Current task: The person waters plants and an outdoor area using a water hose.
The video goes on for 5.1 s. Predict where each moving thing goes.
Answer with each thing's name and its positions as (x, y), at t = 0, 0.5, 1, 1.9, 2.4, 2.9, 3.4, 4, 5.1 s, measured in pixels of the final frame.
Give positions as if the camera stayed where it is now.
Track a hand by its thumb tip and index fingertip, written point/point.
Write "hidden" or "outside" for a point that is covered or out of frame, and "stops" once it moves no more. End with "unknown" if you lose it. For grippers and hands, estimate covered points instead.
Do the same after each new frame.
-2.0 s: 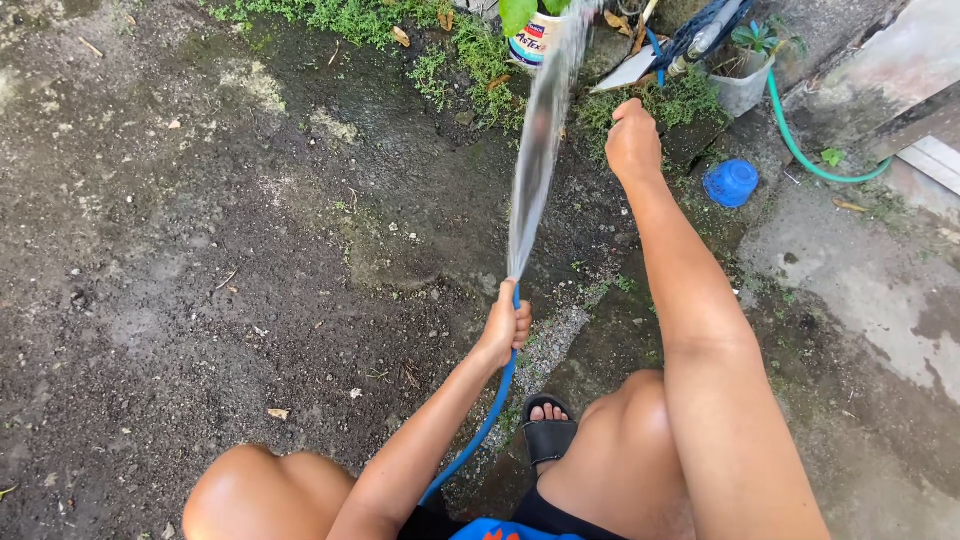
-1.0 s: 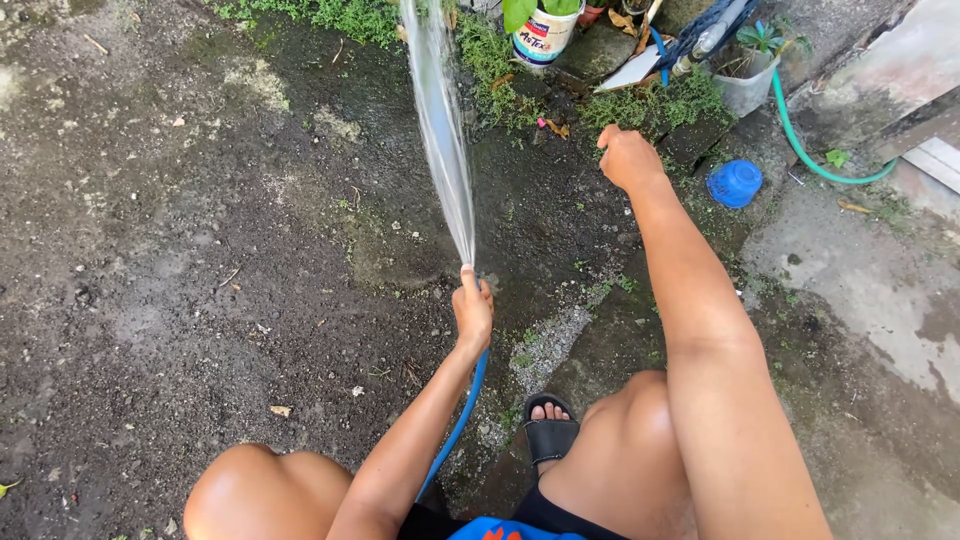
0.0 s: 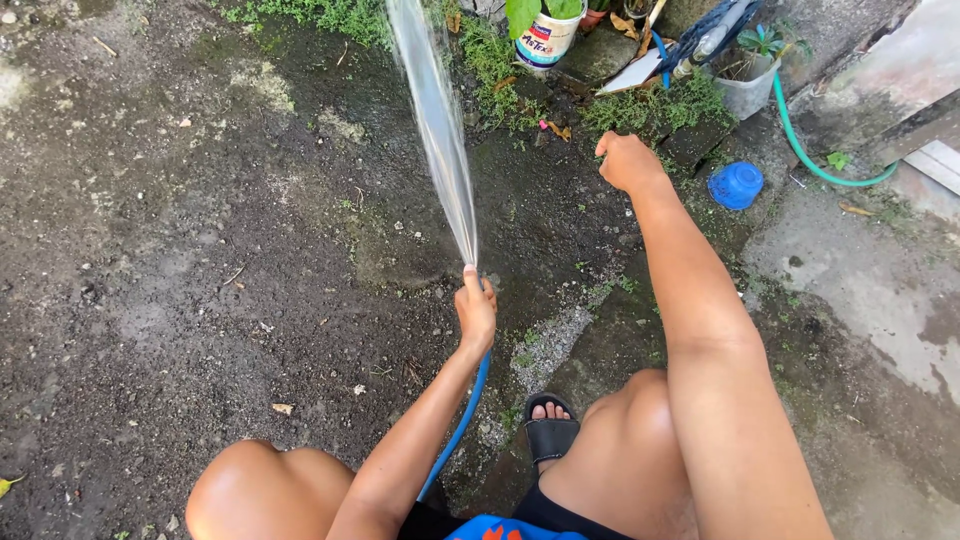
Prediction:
blue water hose: (477, 393) (479, 393) (498, 391) (522, 402) (505, 399) (490, 393) (507, 391) (496, 392) (492, 392)
left hand: (464, 267)/(484, 299) (470, 268)/(488, 301) (495, 269)/(500, 307) (532, 288)/(532, 327) (513, 281)/(522, 319) (478, 266)/(492, 302) (508, 274)/(512, 313) (488, 268)/(499, 305) (475, 269)/(492, 303)
right hand: (608, 165)/(603, 151) (605, 169)/(600, 153) (605, 172)/(600, 156) (611, 181)/(603, 165) stops

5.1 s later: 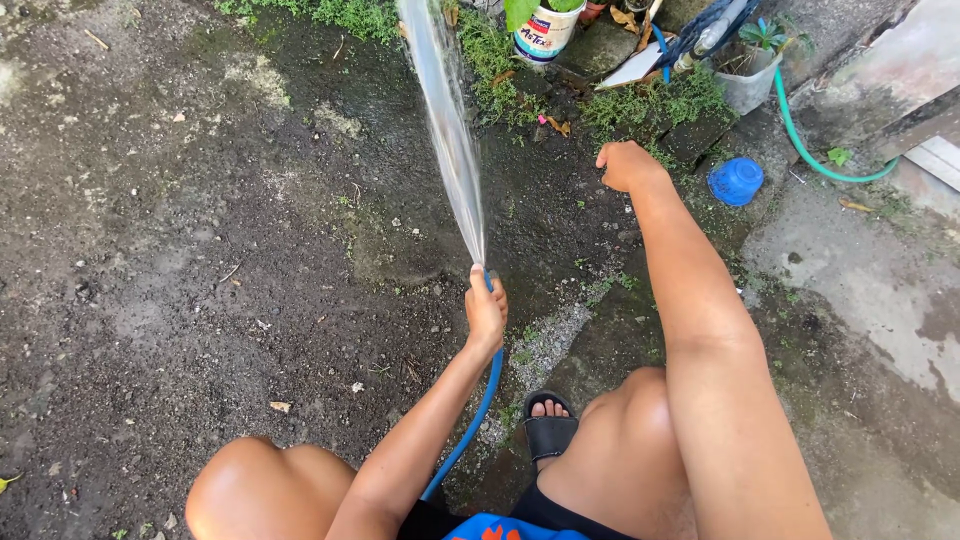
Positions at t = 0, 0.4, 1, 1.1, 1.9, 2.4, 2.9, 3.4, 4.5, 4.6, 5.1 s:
blue water hose: (489, 390) (489, 390) (489, 391) (489, 391) (490, 391) (491, 392) (496, 393) (506, 391) (520, 389) stops
left hand: (472, 266)/(490, 301) (471, 267)/(490, 301) (471, 268)/(490, 301) (470, 267)/(490, 300) (471, 267)/(490, 301) (474, 269)/(491, 303) (478, 268)/(492, 302) (487, 267)/(500, 303) (504, 267)/(511, 306) (503, 266)/(510, 305) (489, 263)/(498, 300)

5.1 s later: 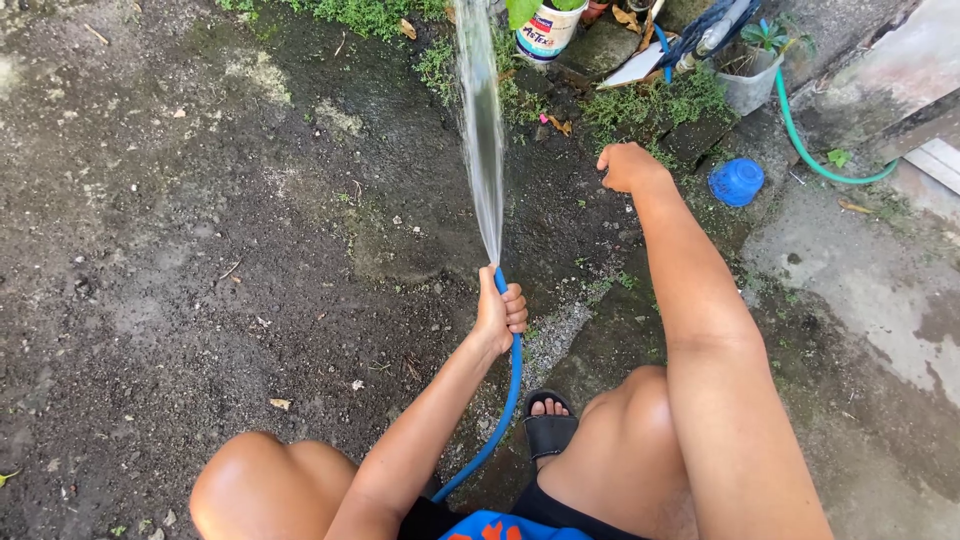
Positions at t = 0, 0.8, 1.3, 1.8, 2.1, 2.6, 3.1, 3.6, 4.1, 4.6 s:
left hand: (490, 262)/(498, 299) (483, 264)/(498, 299) (481, 267)/(496, 302) (480, 267)/(497, 303) (480, 268)/(497, 302) (495, 261)/(503, 300) (498, 261)/(503, 301) (510, 263)/(510, 304) (500, 263)/(506, 302) (484, 263)/(497, 300)

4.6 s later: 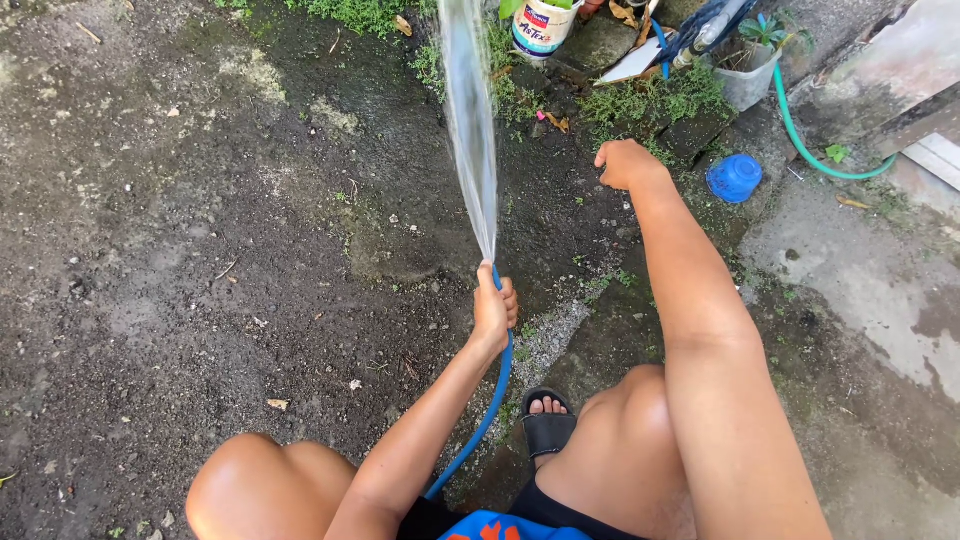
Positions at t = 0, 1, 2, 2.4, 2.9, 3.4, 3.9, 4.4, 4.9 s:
left hand: (483, 262)/(497, 299) (477, 264)/(494, 298) (509, 264)/(513, 304) (499, 263)/(506, 302) (484, 266)/(500, 302) (497, 264)/(505, 302) (516, 266)/(516, 308) (485, 263)/(498, 300) (477, 264)/(496, 301)

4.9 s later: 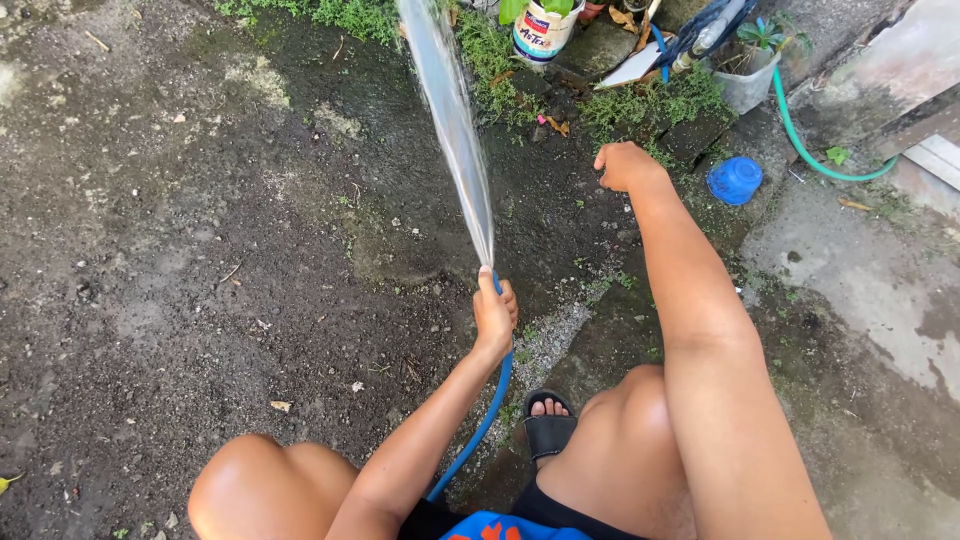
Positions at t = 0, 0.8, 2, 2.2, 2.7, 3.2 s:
blue water hose: (502, 387) (502, 389) (519, 390) stops
left hand: (479, 267)/(498, 304) (482, 269)/(501, 306) (516, 273)/(520, 314) (520, 274)/(521, 315) stops
right hand: (605, 185)/(598, 167) (606, 186)/(599, 168) (583, 131)/(597, 120) (591, 92)/(599, 105) (579, 96)/(566, 121) (592, 112)/(587, 111)

